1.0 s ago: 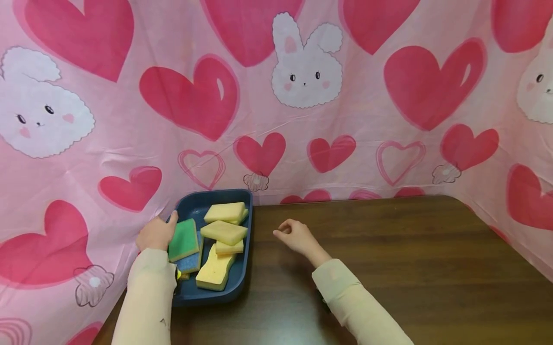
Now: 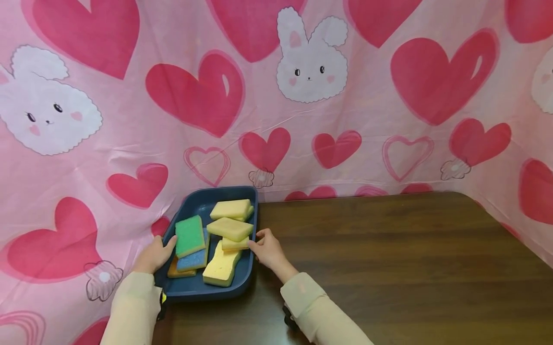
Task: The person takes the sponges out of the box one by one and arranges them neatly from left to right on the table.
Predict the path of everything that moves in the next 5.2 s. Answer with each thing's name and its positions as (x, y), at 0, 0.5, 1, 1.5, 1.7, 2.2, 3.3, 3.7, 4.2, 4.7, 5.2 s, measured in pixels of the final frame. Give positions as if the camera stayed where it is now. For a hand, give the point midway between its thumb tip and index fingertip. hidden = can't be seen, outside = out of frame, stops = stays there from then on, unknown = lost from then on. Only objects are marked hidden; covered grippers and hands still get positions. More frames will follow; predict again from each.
dark blue plastic tray: (208, 244) (210, 244) (215, 246) (224, 247) (228, 247) (237, 248) (253, 249) (261, 250) (277, 251) (292, 253) (307, 255)
left hand: (164, 242) (162, 244) (169, 247) (179, 248) (182, 249) (190, 252) (204, 252) (213, 252) (226, 253) (241, 254) (253, 255)
right hand: (251, 242) (253, 247) (260, 245) (270, 240) (275, 238) (286, 239) (301, 240) (306, 245) (321, 249) (336, 249) (350, 250)

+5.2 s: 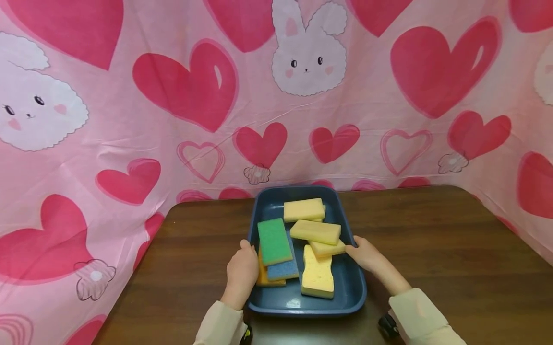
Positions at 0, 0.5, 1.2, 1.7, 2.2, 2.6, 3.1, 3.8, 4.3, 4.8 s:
dark blue plastic tray: (304, 252) (314, 254) (325, 256) stops
sponge with bright yellow pad: (315, 231) (315, 231) (315, 231) (315, 231) (315, 231) (315, 231) (315, 231) (332, 229) (334, 228) (345, 200)
left hand: (250, 253) (259, 254) (268, 259) (270, 262) stops
right hand: (348, 247) (358, 250) (370, 253) (371, 255) (372, 255) (377, 249) (350, 239) (349, 246) (352, 239) (369, 209)

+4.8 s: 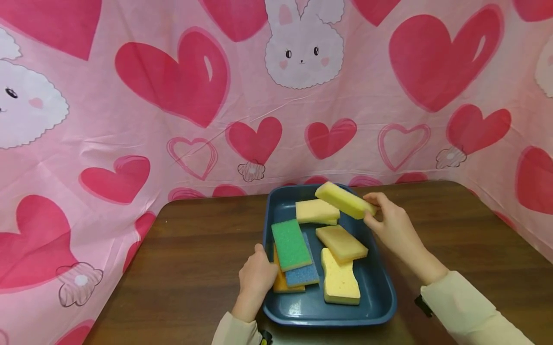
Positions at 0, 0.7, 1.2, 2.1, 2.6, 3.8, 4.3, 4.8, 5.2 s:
sponge with bright yellow pad: (343, 200) (377, 181) (378, 194) (376, 203) stops
right hand: (367, 207) (397, 185) (398, 203) (394, 214) (395, 217) (395, 202) (382, 206) (363, 219) (348, 243)

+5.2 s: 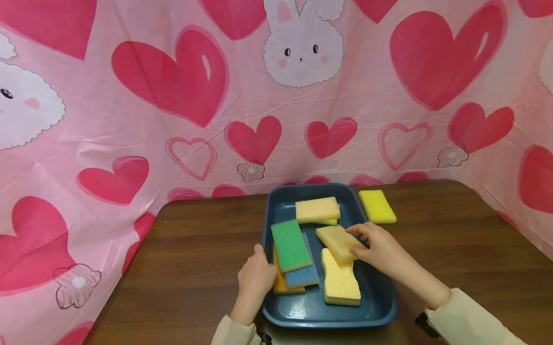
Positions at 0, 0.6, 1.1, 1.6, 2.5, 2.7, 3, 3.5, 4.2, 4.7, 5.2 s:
sponge with orange pad: (340, 243) (334, 239) (334, 239) (336, 240) (336, 238) (336, 239) (335, 238) (335, 239) (334, 235) (343, 228) (352, 218)
right hand: (349, 244) (337, 262) (338, 260) (341, 259) (346, 255) (347, 254) (347, 253) (347, 251) (353, 245) (363, 235) (378, 226)

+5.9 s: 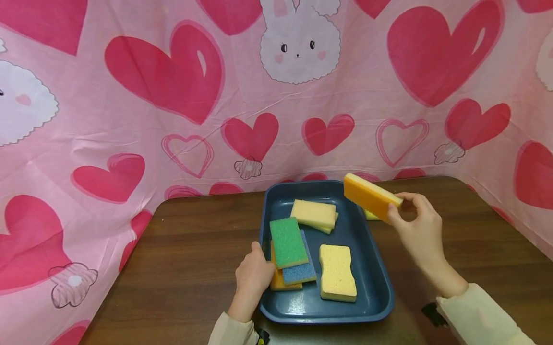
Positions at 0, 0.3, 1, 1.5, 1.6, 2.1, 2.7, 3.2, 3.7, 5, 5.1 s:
sponge with orange pad: (372, 197) (385, 183) (403, 172) (403, 181) (403, 184) (401, 192) (400, 194) (398, 196) (399, 197) (399, 202) (400, 203)
right hand: (398, 203) (409, 189) (424, 180) (422, 187) (422, 190) (422, 199) (421, 201) (420, 204) (421, 208) (424, 214) (425, 214)

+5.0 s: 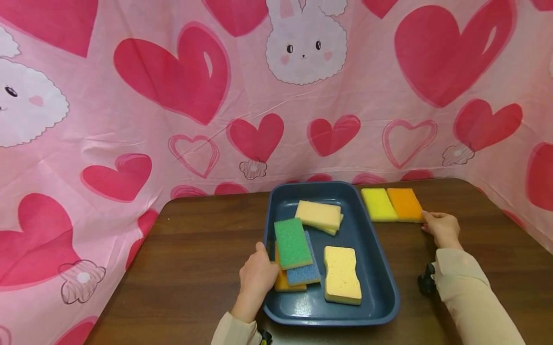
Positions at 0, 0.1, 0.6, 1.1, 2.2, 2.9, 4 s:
right hand: (431, 216) (432, 217) (434, 213) (418, 207) (353, 246) (344, 264) (345, 264)

